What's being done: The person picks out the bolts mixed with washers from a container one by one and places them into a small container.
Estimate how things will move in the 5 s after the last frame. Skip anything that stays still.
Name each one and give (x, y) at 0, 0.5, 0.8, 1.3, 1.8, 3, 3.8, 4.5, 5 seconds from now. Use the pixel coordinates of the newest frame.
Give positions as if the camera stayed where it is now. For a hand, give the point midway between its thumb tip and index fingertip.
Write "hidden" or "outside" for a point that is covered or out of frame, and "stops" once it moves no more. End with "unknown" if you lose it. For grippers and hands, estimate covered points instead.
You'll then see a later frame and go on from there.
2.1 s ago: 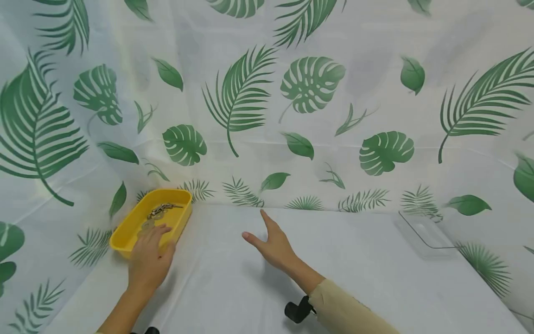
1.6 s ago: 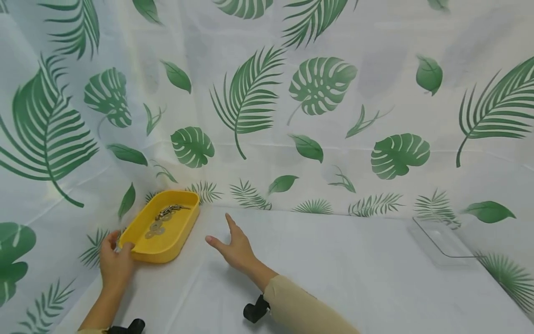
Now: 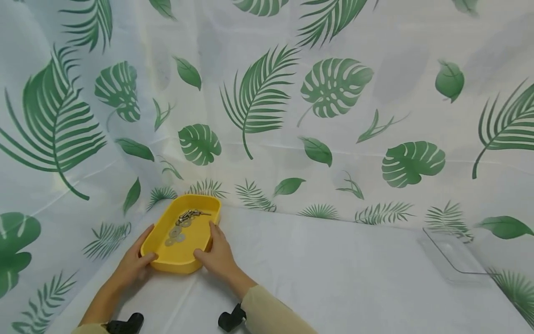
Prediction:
yellow plastic tub: (183, 233) (195, 236) (205, 238) (230, 237) (253, 238) (311, 243) (320, 244) stops
left hand: (166, 238) (183, 240) (194, 240) (218, 240) (243, 241) (301, 247) (300, 231) stops
right hand: (214, 234) (229, 236) (241, 237) (265, 239) (289, 241) (348, 247) (359, 247) (360, 244) (352, 231)

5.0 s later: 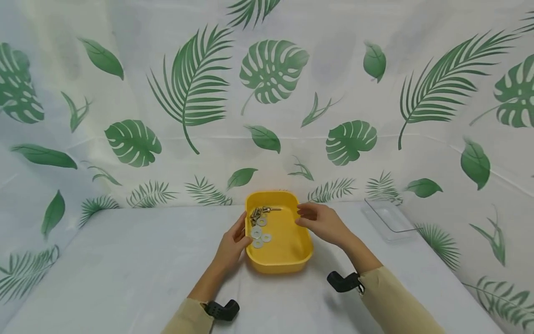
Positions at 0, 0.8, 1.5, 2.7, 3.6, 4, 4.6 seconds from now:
right hand: (304, 213) (273, 210) (269, 211) (261, 216) (259, 218) (258, 216) (262, 215)

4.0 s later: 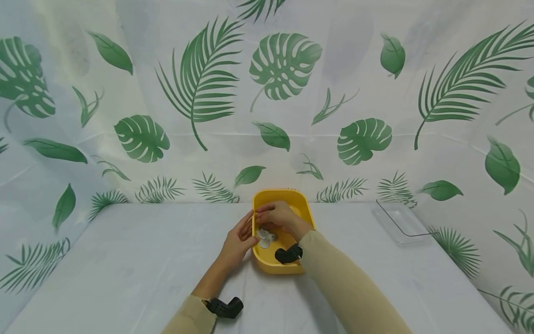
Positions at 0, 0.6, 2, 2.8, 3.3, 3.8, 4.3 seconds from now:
silver metal bolt: hidden (262, 216) (288, 205) (330, 199) (367, 197) (387, 194) (396, 200)
right hand: (266, 215) (270, 215) (290, 205) (328, 200) (368, 196) (389, 193) (397, 201)

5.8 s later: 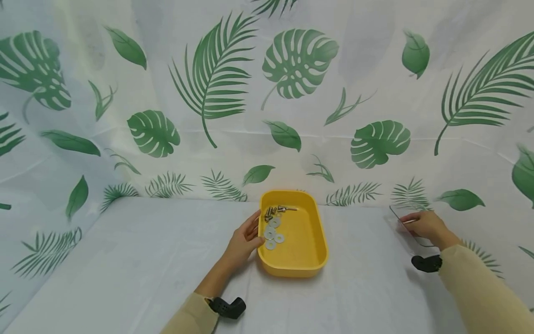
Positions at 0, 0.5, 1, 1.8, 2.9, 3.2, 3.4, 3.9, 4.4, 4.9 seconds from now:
silver metal bolt: (408, 222) (403, 224) (397, 226) stops

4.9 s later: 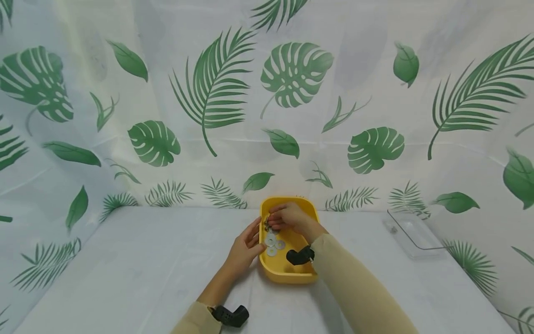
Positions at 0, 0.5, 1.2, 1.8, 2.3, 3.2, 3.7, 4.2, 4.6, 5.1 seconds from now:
silver metal bolt: hidden hidden hidden (269, 217) (276, 216) (297, 213) (323, 212) (357, 212) (382, 213) (405, 214)
right hand: (279, 212) (277, 215) (274, 217) (274, 216) (283, 217) (301, 214) (325, 212) (357, 212) (382, 213) (406, 214)

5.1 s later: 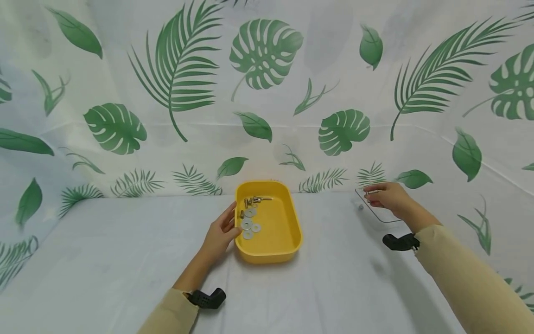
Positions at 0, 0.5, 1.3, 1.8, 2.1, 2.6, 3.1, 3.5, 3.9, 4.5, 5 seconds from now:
silver metal bolt: (370, 193) (378, 199) (376, 204) (374, 204) (374, 205) (374, 206) (368, 212) (368, 212) (368, 212) hidden hidden
right hand: (373, 193) (382, 198) (381, 205) (379, 206) (379, 206) (379, 206) (382, 193) (368, 174) (346, 168) (311, 177) (281, 189)

